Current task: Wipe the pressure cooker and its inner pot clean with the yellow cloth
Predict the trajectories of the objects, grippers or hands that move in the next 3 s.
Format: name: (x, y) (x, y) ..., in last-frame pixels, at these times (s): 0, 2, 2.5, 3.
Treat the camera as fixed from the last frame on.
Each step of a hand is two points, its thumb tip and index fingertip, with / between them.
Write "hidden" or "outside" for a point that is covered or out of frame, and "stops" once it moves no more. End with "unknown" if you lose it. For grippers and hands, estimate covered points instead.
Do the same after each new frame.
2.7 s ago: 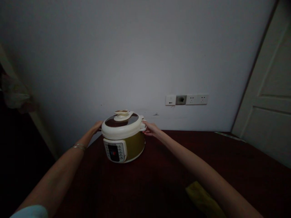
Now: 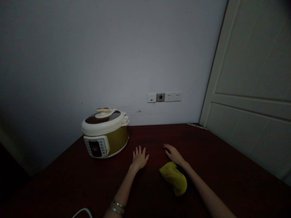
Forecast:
right hand: (166, 151)/(163, 147) (126, 118)/(125, 119) (126, 117)/(126, 118) (135, 120)/(133, 123)

